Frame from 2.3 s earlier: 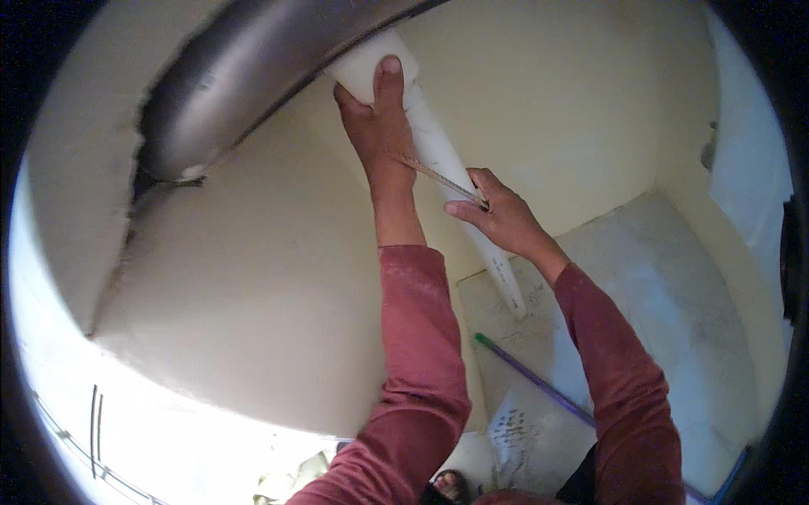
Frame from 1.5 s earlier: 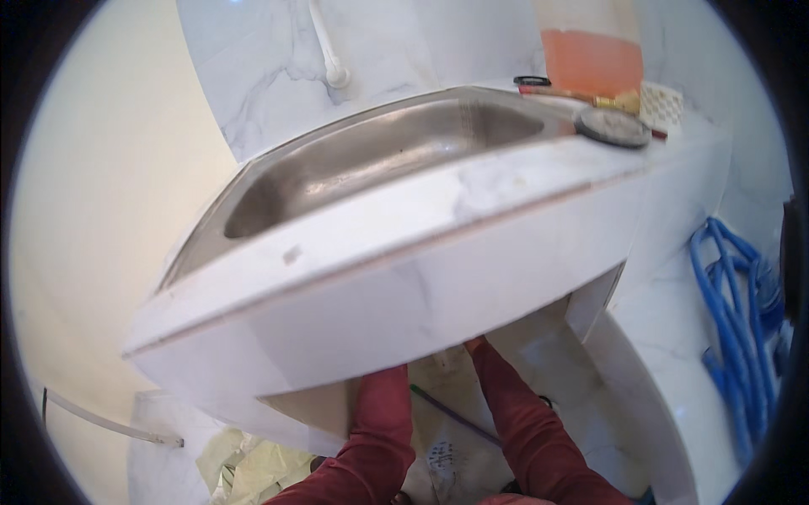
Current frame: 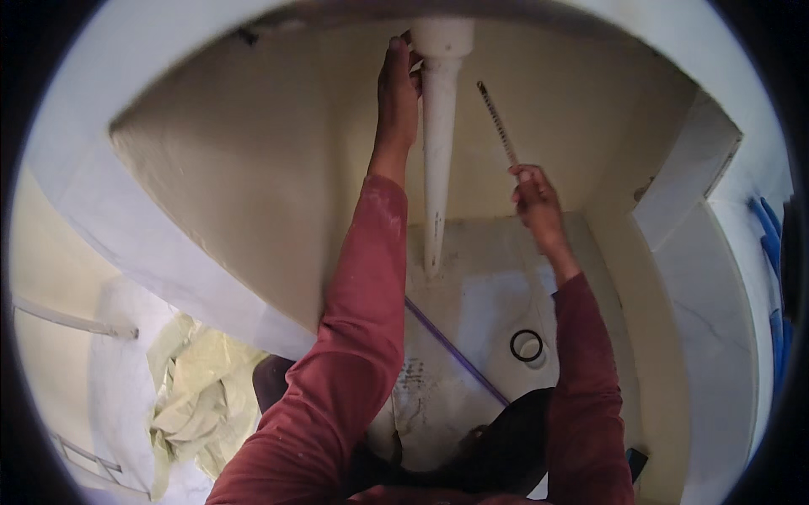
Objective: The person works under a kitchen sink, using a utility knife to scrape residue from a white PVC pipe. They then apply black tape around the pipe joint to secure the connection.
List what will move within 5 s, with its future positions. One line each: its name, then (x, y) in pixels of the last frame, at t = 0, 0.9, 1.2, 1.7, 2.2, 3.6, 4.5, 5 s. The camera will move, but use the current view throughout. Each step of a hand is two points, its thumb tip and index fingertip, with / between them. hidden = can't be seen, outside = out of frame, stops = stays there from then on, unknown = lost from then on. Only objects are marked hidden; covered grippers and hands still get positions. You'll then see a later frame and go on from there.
hacksaw blade: (508, 149) (467, 95) (460, 92) (439, 89) (440, 84) (437, 105) (454, 113) (454, 113)
left hand: (395, 42)/(423, 36) (425, 84)/(449, 89) (428, 86)/(447, 93) (429, 86)/(445, 84) (429, 84)/(446, 85) (414, 89)/(437, 90) (425, 85)/(445, 92) (426, 85)/(449, 91)
right hand: (523, 170)/(512, 173) (505, 120)/(496, 101) (500, 109)/(488, 97) (474, 108)/(478, 99) (471, 102)/(473, 96) (446, 109)/(448, 122) (439, 99)/(427, 107) (436, 92)/(429, 106)

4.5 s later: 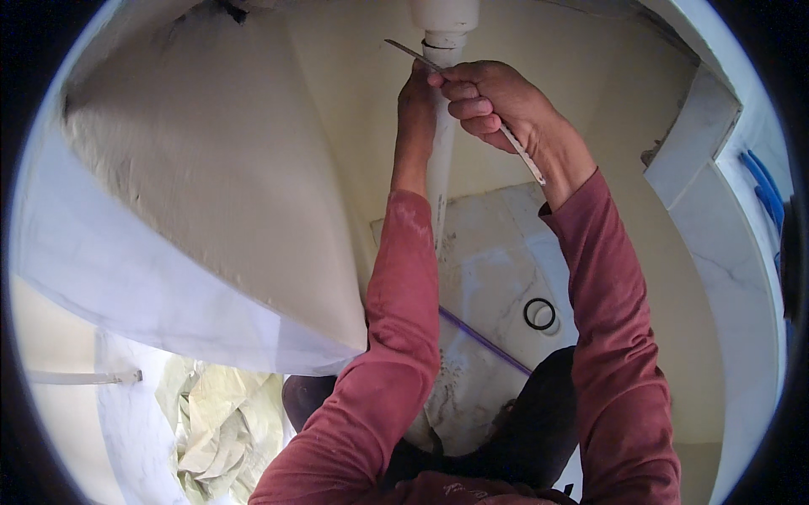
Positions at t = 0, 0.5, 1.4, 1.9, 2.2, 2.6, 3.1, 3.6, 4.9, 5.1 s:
hacksaw blade: (468, 88) (467, 88) (461, 85) (467, 78) (470, 90) (471, 86) (467, 94) (456, 87) (472, 104) (486, 106)
white PVC pipe: (441, 149) (442, 150) (440, 137) (451, 136) (441, 145) (445, 79) (448, 70) (451, 156) stops
left hand: (423, 62)/(440, 69) (423, 63)/(444, 68) (419, 61)/(443, 70) (428, 60)/(449, 66) (453, 76)/(448, 72) (464, 81)/(446, 74) (466, 79)/(445, 69) (472, 88)/(448, 70) (462, 81)/(441, 72) (462, 82)/(446, 72)
right hand: (449, 74)/(438, 84) (445, 67)/(439, 83) (452, 74)/(448, 93) (454, 61)/(452, 78) (459, 78)/(458, 97) (460, 72)/(459, 91) (454, 80)/(452, 97) (437, 67)/(437, 84) (452, 85)/(452, 100) (455, 87)/(448, 96)

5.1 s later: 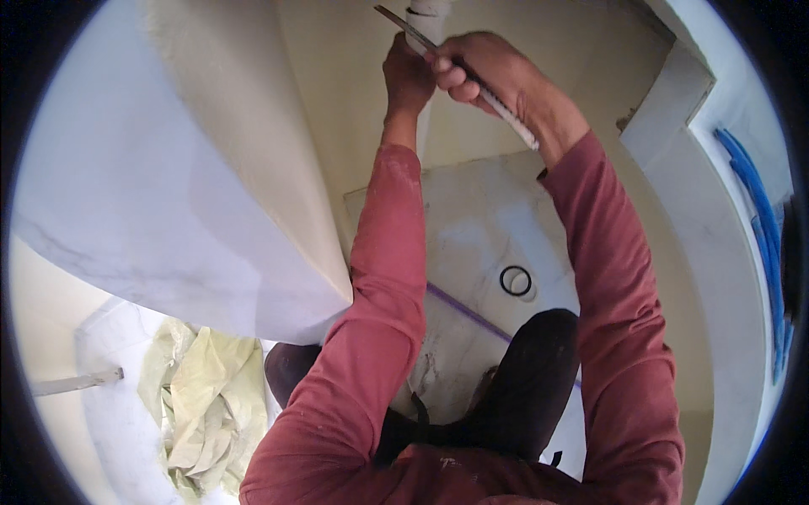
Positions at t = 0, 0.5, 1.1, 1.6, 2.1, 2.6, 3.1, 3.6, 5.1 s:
hacksaw blade: (461, 68) (445, 71) (444, 92) (461, 84) (456, 78) (455, 71) (461, 56) (453, 72) (472, 73)
white PVC pipe: (423, 124) (417, 141) (413, 132) (417, 125) (424, 120) (424, 15) (422, 35) (432, 15) (420, 35)
left hand: (436, 50)/(420, 40) (421, 46)/(421, 37) (391, 37)/(407, 47) (450, 52)/(418, 38) (445, 50)/(418, 38) (444, 48)/(419, 33) (442, 46)/(416, 35) (446, 46)/(424, 34) (451, 44)/(417, 34)
right hand: (431, 50)/(424, 59) (426, 40)/(411, 49) (412, 54)/(396, 64) (420, 34)/(412, 43) (407, 29)/(415, 43) (409, 28)/(415, 41) (423, 37)/(432, 52) (409, 28)/(416, 42) (419, 22)/(421, 36)

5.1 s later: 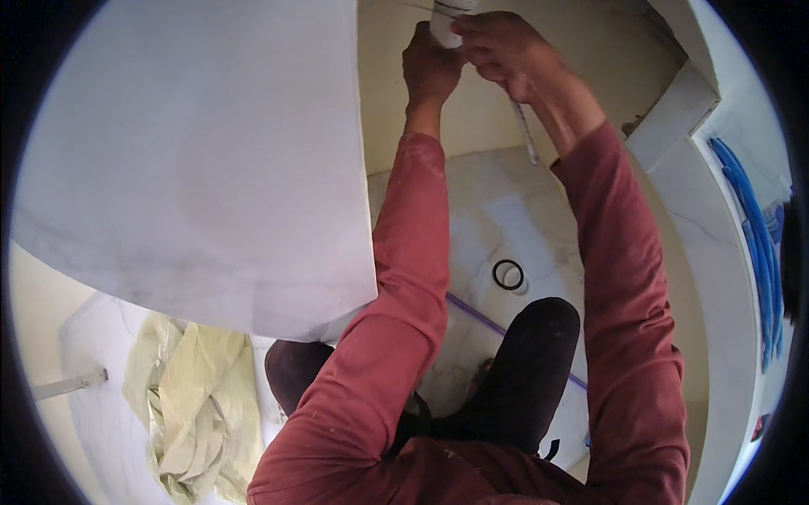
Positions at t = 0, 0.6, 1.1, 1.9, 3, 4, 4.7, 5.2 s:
hacksaw blade: (501, 76) (499, 74) (497, 73) (484, 72) (495, 75) (529, 151) (506, 152) (498, 154)
white PVC pipe: (444, 33) (444, 37) (449, 33) (440, 30) (435, 110) (443, 112) (461, 98) (456, 89)
left hand: (474, 45)/(440, 32) (467, 44)/(442, 35) (462, 39)/(442, 30) (469, 45)/(439, 31) (459, 46)/(439, 34) (448, 22)/(433, 8) outside outside
right hand: (455, 21)/(456, 34) (453, 23)/(456, 39) (445, 20)/(454, 37) (434, 30)/(439, 44) (455, 35)/(445, 44) (532, 142)/(515, 141) (509, 152)/(496, 158) (499, 156)/(492, 163)

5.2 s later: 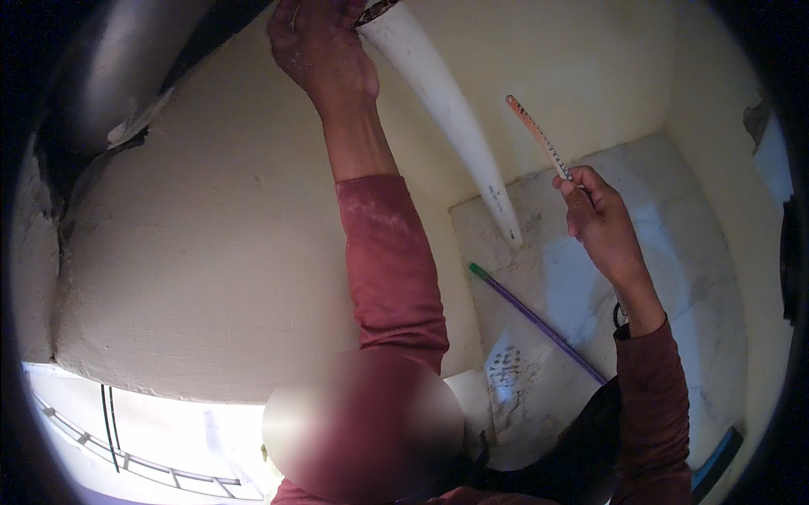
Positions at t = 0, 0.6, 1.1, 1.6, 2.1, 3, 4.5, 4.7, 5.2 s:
hacksaw blade: (569, 179) (565, 161) (608, 168) (419, 19) (470, 80) (463, 86) (498, 86) (558, 115) (467, 92)
white PVC pipe: (453, 116) (449, 116) (455, 124) (450, 98) (451, 95) (450, 118) (481, 155) (484, 170) (467, 151)
left hand: outside (315, 27)/(366, 4) (374, 48)/(427, 28) (390, 40)/(437, 30) (394, 42)/(436, 37) (385, 45)/(426, 38) (431, 43)/(441, 28) (431, 46)/(417, 26) (412, 51)/(425, 35)
right hand: (568, 184)/(564, 192) (576, 173)/(567, 186) (606, 162)/(582, 164) (436, 37)/(467, 18) (410, 54)/(413, 85) (389, 61)/(393, 80) (440, 48)/(457, 46) (453, 58)/(467, 52) (408, 65)/(421, 64)

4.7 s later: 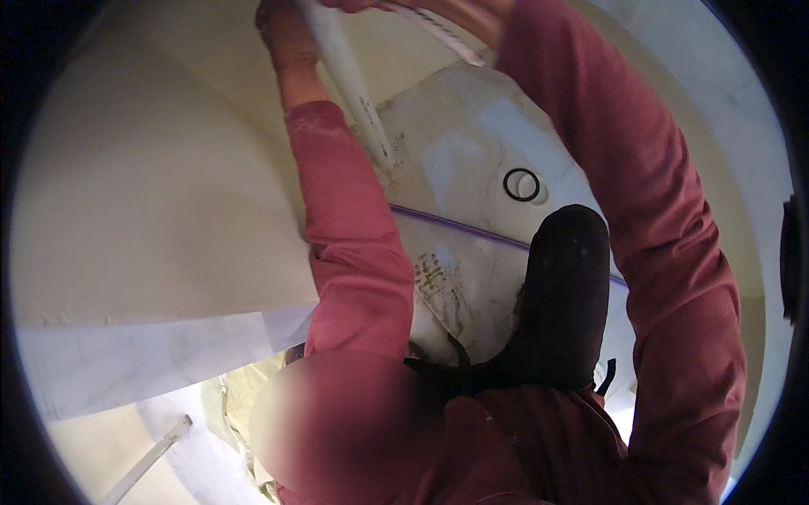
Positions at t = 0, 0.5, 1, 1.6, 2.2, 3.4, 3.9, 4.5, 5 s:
hacksaw blade: (411, 15) (335, 9) (357, 13) outside outside outside outside outside outside
white PVC pipe: (350, 78) (332, 66) (323, 44) (324, 35) (338, 26) (332, 26) (319, 31) (332, 26) (315, 24)
right hand: outside outside outside/(295, 5) outside outside outside outside outside outside

